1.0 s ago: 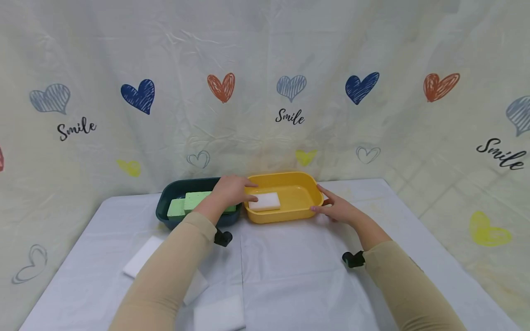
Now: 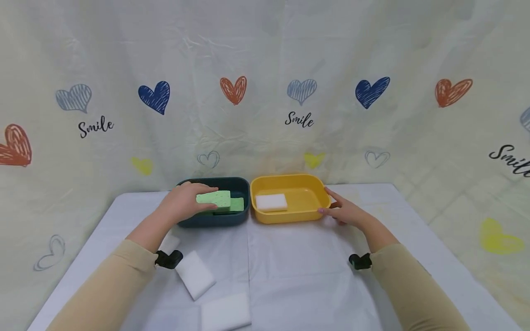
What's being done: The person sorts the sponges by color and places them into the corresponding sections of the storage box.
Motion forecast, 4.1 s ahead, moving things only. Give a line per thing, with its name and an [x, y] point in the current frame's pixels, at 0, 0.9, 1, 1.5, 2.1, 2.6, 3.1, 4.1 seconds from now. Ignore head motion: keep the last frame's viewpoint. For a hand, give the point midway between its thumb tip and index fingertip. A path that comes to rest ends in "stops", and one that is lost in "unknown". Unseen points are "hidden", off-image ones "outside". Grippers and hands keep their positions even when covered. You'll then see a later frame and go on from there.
white sponge: [168, 246] [168, 246] [168, 246] [157, 252] [157, 252] [154, 247] [160, 238] [237, 207]
left hand: [223, 199] [173, 241] [169, 246] [158, 261] [157, 263] [151, 259] [158, 250] [235, 216]

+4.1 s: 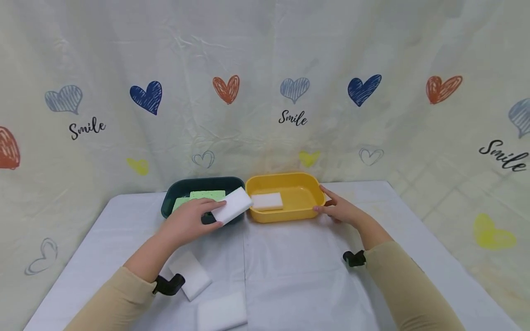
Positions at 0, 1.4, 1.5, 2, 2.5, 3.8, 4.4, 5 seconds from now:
white sponge: [231, 206] [300, 196] stops
left hand: [230, 215] [300, 200] [301, 200] [301, 202] [301, 198] [266, 203] [222, 237] [195, 270]

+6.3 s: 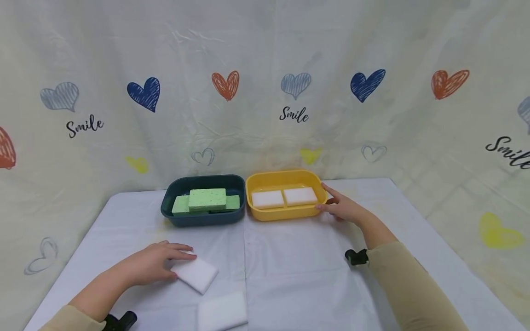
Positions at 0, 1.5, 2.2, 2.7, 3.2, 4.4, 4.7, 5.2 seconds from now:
white sponge: [195, 272] [222, 230] [260, 196] [268, 187] stops
left hand: [193, 271] [218, 234] [257, 201] [267, 189] [267, 191] [268, 187] [266, 188] [259, 202]

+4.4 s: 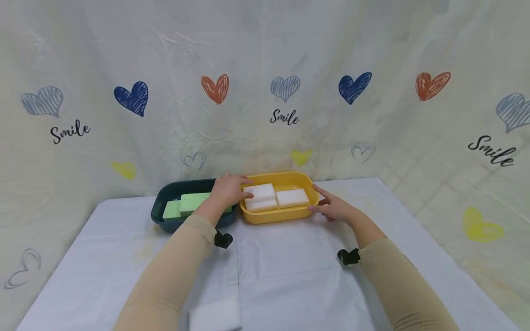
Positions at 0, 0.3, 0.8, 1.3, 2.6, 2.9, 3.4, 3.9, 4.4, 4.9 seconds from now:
white sponge: [214, 315] [214, 315] [214, 315] [214, 315] [214, 318] [215, 318] [214, 315] [216, 299] [230, 267] [256, 232]
left hand: [260, 190] [258, 190] [251, 204] [232, 240] [212, 329] [212, 330] [212, 325] [215, 307] [228, 275] [254, 239]

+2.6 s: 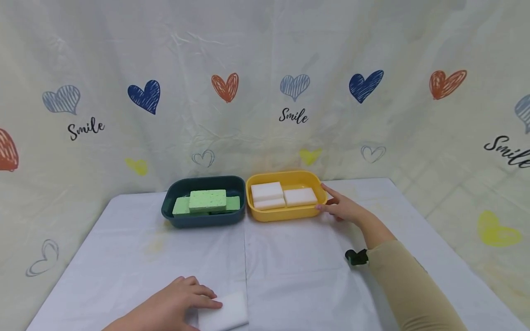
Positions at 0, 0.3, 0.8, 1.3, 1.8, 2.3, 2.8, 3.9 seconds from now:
white sponge: [222, 313] [222, 313] [222, 311] [224, 295] [237, 263] [264, 230] [284, 199] [299, 187]
left hand: [220, 324] [220, 325] [221, 320] [223, 302] [236, 271] [262, 237] [285, 205] [301, 191]

